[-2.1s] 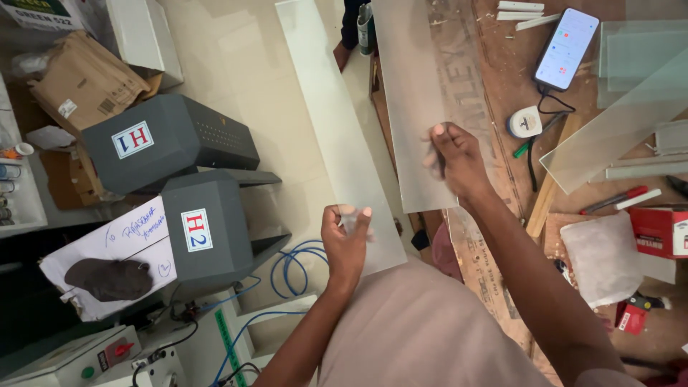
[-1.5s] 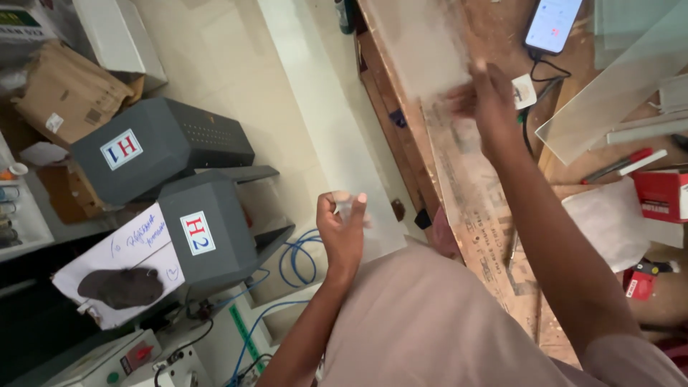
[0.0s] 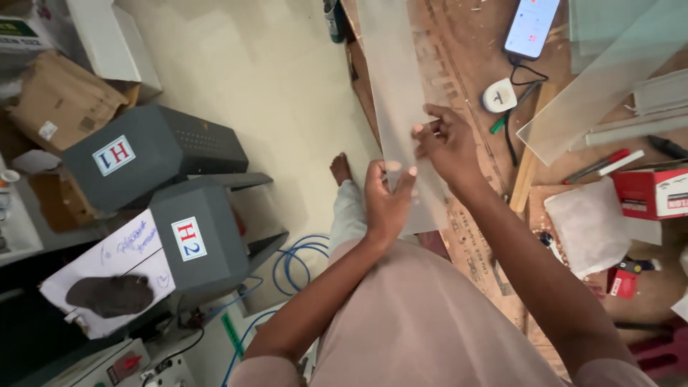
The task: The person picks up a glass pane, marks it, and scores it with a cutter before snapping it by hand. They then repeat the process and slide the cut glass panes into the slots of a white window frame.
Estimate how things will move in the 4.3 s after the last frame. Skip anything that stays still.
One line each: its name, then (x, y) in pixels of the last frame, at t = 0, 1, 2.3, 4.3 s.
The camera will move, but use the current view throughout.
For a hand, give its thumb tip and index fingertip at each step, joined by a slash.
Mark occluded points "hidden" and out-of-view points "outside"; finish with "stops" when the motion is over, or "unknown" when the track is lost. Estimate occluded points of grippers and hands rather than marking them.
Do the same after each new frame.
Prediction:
narrow frosted glass strip: (398, 108) (408, 95) (395, 61) (393, 69)
left hand: (413, 171)/(398, 168) (418, 161)/(400, 142) (374, 59)/(362, 49) outside
right hand: (419, 130)/(424, 110) (407, 139)/(446, 90) (394, 132)/(414, 73) (433, 197)/(455, 192)

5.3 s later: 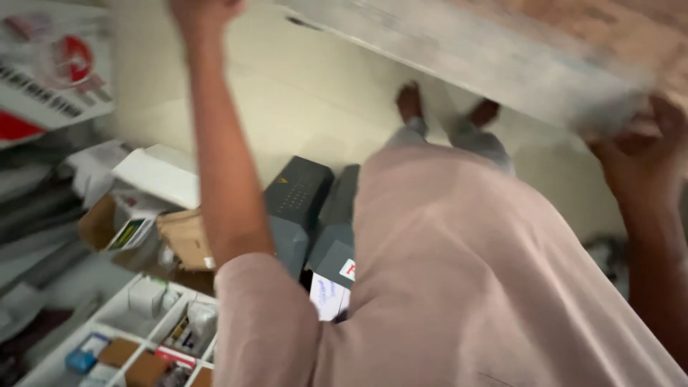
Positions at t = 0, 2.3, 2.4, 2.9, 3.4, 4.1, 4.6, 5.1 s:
narrow frosted glass strip: (451, 48) (435, 43) (432, 41) (437, 38) (436, 40) (440, 42) (433, 37) (440, 34)
right hand: (592, 142)/(647, 110) (579, 168)/(595, 128) (582, 148)/(614, 81) (610, 138)/outside (612, 121)/(662, 91) (578, 142)/(602, 88) (573, 142)/(602, 90) (591, 137)/(615, 85)

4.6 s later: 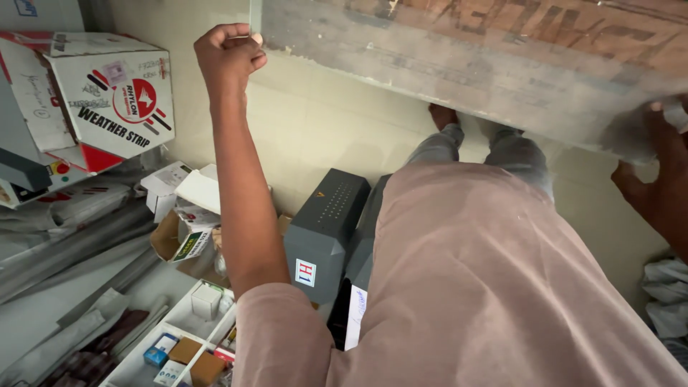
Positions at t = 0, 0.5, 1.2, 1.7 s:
left hand: (257, 38)/(251, 29) (259, 39)/(250, 30) (420, 67)/(344, 20) (469, 78)/(373, 40)
right hand: (620, 166)/(651, 111) (639, 164)/(663, 110) (638, 166)/(663, 110) (657, 168)/(673, 108)

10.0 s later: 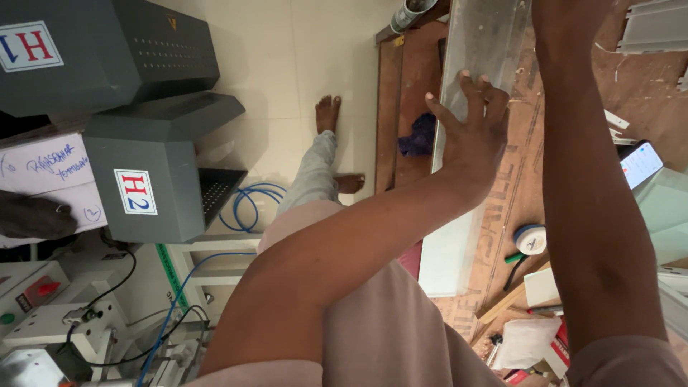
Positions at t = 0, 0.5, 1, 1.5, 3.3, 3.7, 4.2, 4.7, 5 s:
narrow frosted glass strip: (464, 140) (464, 140) (460, 150) (464, 163) (462, 214) (465, 227) (465, 233) (465, 238) (449, 231)
wider frosted glass pane: (475, 140) (475, 140) (475, 140) (475, 140) (479, 221) (481, 234) (478, 237) (476, 241) (458, 233)
metal pen-style glass cutter: hidden hidden hidden (546, 98) (499, 313) (497, 330) (488, 348) (507, 333) (511, 319)
left hand: (475, 144)/(488, 93) (476, 141)/(489, 96) (477, 134)/(487, 99) (478, 119)/(495, 91) (456, 167)/(453, 135) unknown
right hand: (532, 86)/(540, 91) (521, 104)/(530, 107) (521, 45)/(531, 48) (535, 75)/(533, 81) (489, 295)/(496, 279) (486, 312)/(491, 298) (479, 331)/(485, 319) (491, 323)/(492, 321) (491, 319)/(488, 311)

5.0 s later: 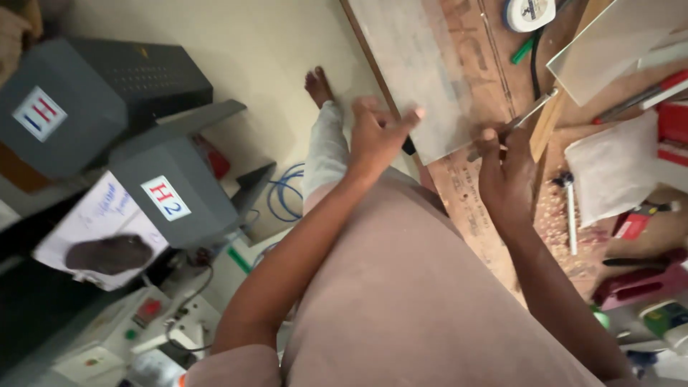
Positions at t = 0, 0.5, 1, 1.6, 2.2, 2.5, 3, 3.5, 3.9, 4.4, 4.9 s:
narrow frosted glass strip: (403, 70) (396, 94) (395, 108) (398, 94) (397, 96) (397, 98) (393, 98) (389, 89) (387, 86) (384, 76) (382, 74)
wider frosted glass pane: (415, 67) (409, 93) (409, 108) (416, 94) (415, 97) (416, 98) (411, 95) (406, 86) (406, 84) (402, 74) (402, 71)
metal pen-style glass cutter: (514, 124) (509, 140) (469, 179) (468, 200) (465, 201) (472, 201) (483, 211) (478, 213) stops
left hand: (421, 113)/(374, 97) (427, 127)/(396, 117) (427, 127)/(407, 121) (430, 122)/(416, 125) (431, 122)/(415, 130) (430, 123)/(414, 130) (427, 121)/(414, 136) stops
right hand: (484, 135)/(486, 133) (482, 152)/(475, 156) (476, 209)/(470, 195) (477, 222)/(465, 212) (475, 231)/(462, 219) (477, 223)/(467, 210) (488, 155)/(481, 178) (467, 149)/(466, 176) stops

